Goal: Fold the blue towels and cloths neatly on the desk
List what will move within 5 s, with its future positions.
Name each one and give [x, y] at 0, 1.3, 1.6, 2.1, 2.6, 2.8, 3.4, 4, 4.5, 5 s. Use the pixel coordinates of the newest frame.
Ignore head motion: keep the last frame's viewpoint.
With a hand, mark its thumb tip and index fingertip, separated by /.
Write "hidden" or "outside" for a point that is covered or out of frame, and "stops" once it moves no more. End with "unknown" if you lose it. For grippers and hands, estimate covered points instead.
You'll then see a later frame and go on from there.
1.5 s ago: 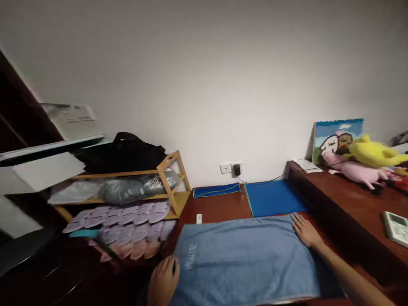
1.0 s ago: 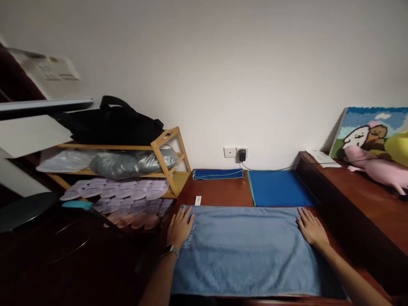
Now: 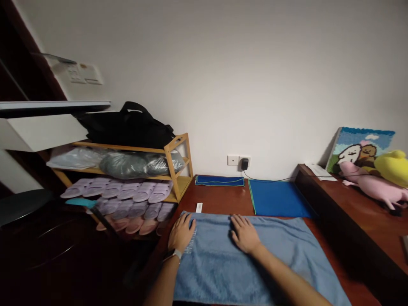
light blue towel with lettering: [252, 259] [250, 259] [251, 260] [252, 256] [248, 252] [249, 255] [249, 255] [248, 258] [253, 251] [265, 286]
left hand: [193, 221]/[192, 215] [193, 219]/[193, 214] [191, 219]/[193, 214] [191, 251]/[193, 236] [191, 246]/[192, 235] [190, 245]/[192, 234] [185, 245]/[189, 235] [183, 232]/[184, 235] [195, 213]/[191, 216] [247, 274]/[242, 274]
right hand: [233, 232]/[231, 217] [300, 229]/[298, 221] [299, 228]/[298, 220] [212, 251]/[212, 232] [311, 253]/[309, 240] [314, 252]/[311, 238] [309, 238]/[304, 234] [305, 226]/[301, 217] [308, 224]/[303, 224] [287, 264]/[280, 258]

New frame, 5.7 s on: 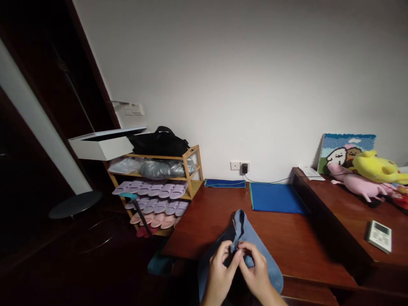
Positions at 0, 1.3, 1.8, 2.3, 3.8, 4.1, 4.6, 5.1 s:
light blue towel with lettering: [242, 251] [264, 269] [258, 273] [303, 283] [262, 264] [258, 259] [257, 268] [290, 267]
left hand: [238, 251]/[237, 245] [230, 278]/[234, 277] [204, 266]/[205, 262] outside/[275, 300] [209, 231]/[205, 222] [206, 229]/[201, 228] [204, 228]/[197, 236] unknown
right hand: [240, 255]/[237, 248] [272, 214]/[270, 211] [293, 228]/[294, 226] [296, 236]/[298, 236] [319, 242]/[317, 238] [321, 247]/[317, 239] [321, 245]/[316, 239] [329, 206]/[328, 197]

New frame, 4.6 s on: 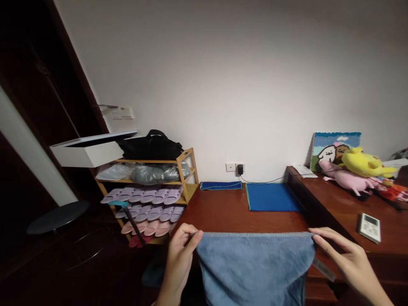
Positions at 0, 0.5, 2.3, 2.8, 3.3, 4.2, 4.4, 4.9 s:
light blue towel with lettering: [255, 270] [288, 266] [225, 242] [218, 234] stops
right hand: [317, 242]/[312, 236] [322, 203]/[321, 194] [245, 219]/[247, 212] [246, 219]/[248, 212] [245, 220]/[247, 213] [236, 217]/[240, 209] stops

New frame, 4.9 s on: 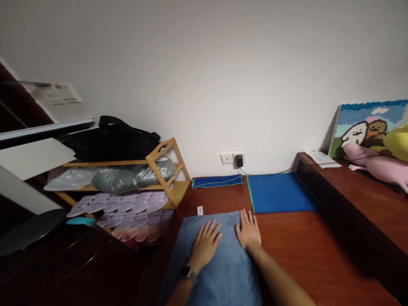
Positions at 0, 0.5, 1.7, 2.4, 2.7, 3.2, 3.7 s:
left hand: [219, 235]/[221, 222] [198, 239]/[197, 226] [201, 255]/[198, 238] [223, 275]/[220, 252] [194, 281]/[189, 260] [177, 275]/[176, 256] [239, 252]/[237, 235]
right hand: [238, 222]/[242, 209] [239, 226]/[243, 213] [242, 268]/[246, 247] [242, 266]/[244, 244] [245, 269]/[247, 247] [243, 277]/[248, 254] [242, 277]/[246, 255]

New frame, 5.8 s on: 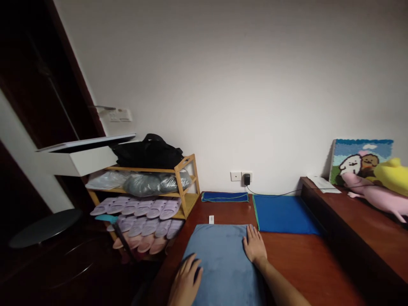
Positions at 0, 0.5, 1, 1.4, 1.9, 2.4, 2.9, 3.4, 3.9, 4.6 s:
light blue towel with lettering: [221, 263] [223, 272] [225, 284] outside [232, 282] [227, 270] stops

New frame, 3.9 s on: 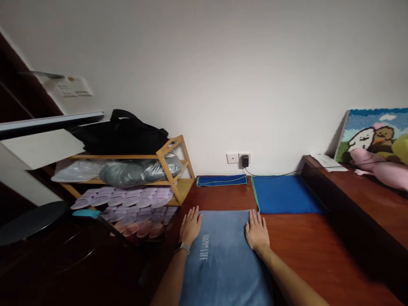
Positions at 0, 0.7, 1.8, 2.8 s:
left hand: [200, 216]/[198, 207] [184, 245]/[186, 246] [230, 244]/[226, 228] [200, 242]/[195, 229]
right hand: [247, 223]/[251, 211] [248, 224]/[251, 212] [250, 241]/[253, 226] [251, 254]/[255, 236]

